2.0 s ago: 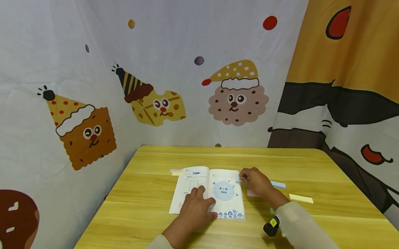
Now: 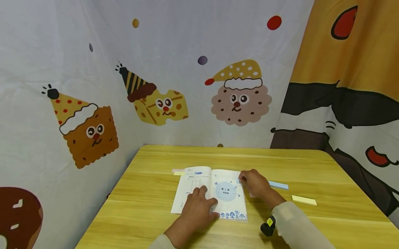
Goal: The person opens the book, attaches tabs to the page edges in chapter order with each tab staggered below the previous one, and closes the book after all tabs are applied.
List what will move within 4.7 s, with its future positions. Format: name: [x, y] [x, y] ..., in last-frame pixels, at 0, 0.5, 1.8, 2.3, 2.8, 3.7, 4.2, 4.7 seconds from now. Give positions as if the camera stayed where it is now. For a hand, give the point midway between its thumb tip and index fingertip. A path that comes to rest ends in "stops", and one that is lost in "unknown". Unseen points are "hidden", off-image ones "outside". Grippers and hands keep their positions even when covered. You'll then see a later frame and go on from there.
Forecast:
blue sticky tab: [239, 181] hidden [246, 181] [243, 169] [205, 152] [177, 177] [177, 177] [179, 166]
left hand: [219, 210] [219, 210] [219, 209] [216, 206] [207, 188] [219, 209] [216, 202] [202, 183]
right hand: [241, 181] [241, 183] [248, 216] [239, 217] [238, 216] [240, 213] [236, 208] [237, 216]

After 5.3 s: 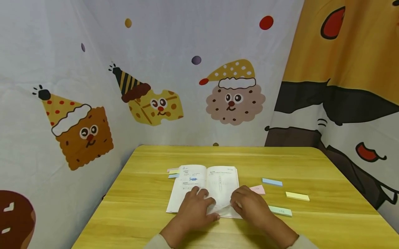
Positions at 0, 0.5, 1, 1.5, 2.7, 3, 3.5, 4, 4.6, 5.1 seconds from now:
left hand: [216, 209] [213, 200] [202, 190] [216, 208] [215, 208] [204, 188] [207, 202] [210, 196] [204, 197] [216, 207]

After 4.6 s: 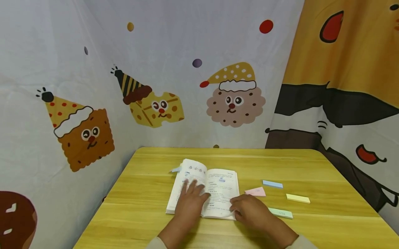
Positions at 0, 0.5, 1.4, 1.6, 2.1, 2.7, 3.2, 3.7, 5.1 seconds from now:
left hand: [204, 199] [216, 208] [206, 204] [212, 207] [201, 188] [211, 208] [210, 196] [204, 196] [203, 196]
right hand: [235, 213] [233, 206] [237, 211] [237, 204] [230, 212] [236, 210] [230, 209] [234, 215] [233, 214]

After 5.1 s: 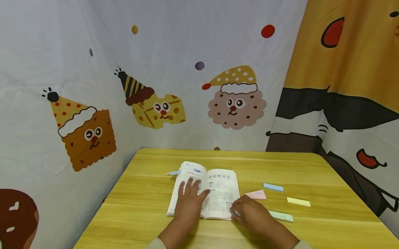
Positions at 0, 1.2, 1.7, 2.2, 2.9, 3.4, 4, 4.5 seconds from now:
left hand: [204, 197] [208, 194] [210, 207] [214, 206] [209, 207] [217, 210] [200, 186] [212, 207]
right hand: [233, 216] [232, 217] [237, 213] [230, 212] [234, 216] [233, 201] [231, 214] [235, 214]

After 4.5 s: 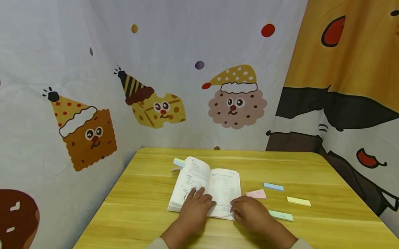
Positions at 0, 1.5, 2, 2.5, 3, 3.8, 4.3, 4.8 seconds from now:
left hand: [212, 207] [217, 209] [207, 192] [198, 186] [211, 207] [215, 209] stops
right hand: [235, 213] [237, 206] [231, 208] [233, 211] [233, 211] [260, 207] [276, 213] [277, 216]

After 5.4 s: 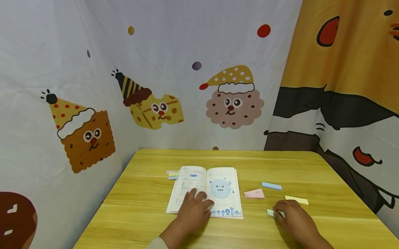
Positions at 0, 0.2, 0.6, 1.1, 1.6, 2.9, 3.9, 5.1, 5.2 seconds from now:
green sticky tab: [273, 213] [273, 213] [271, 212] [267, 204] [251, 192] [234, 184] [233, 184] [234, 184] hidden
right hand: [275, 214] [275, 215] [276, 217] [271, 207] [255, 194] [235, 184] stops

